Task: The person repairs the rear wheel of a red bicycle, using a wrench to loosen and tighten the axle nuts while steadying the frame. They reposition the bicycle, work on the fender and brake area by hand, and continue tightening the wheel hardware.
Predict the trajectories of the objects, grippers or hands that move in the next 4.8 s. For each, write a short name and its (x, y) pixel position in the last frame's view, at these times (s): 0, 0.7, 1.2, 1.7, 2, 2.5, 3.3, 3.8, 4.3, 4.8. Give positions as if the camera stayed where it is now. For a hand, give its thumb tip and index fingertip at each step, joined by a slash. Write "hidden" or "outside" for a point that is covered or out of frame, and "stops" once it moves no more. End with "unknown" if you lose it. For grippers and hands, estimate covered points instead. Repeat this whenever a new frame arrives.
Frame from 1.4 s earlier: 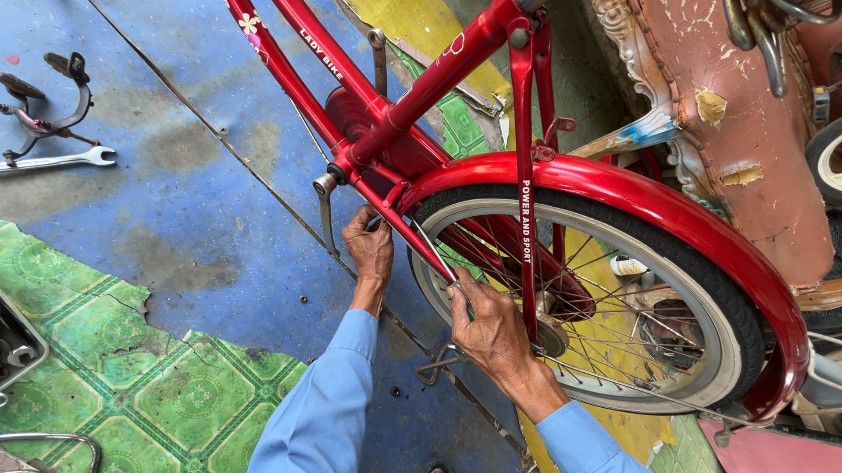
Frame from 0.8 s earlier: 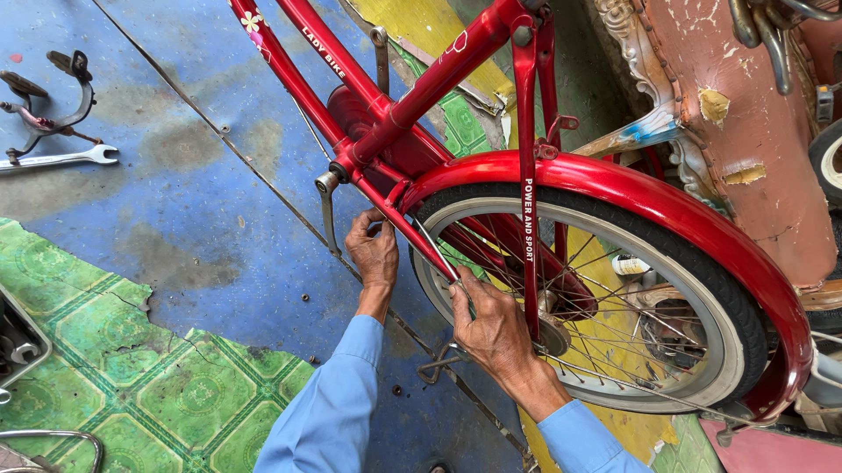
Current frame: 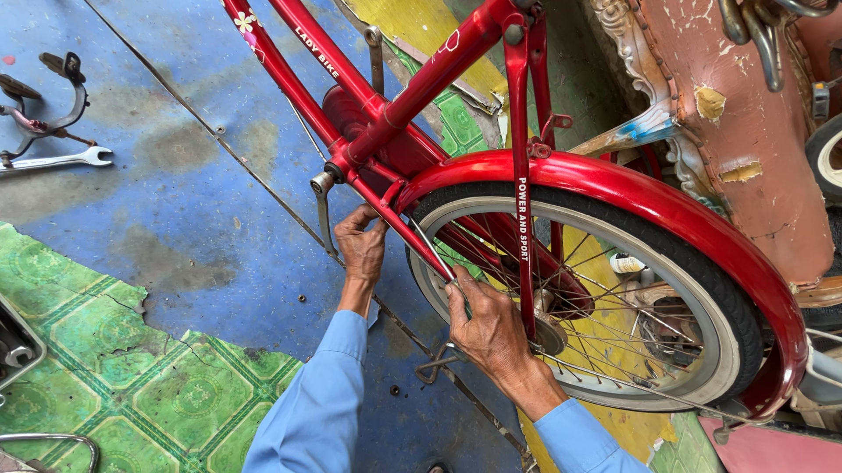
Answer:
left hand: (390, 212)/(389, 212) (386, 219)/(385, 214) (382, 223)/(381, 218) (382, 224)/(380, 222) (380, 233)/(380, 238) (374, 222)/(384, 218) (374, 225)/(377, 222) (383, 219)/(385, 218) (388, 212)/(389, 209) (391, 210)/(391, 205)

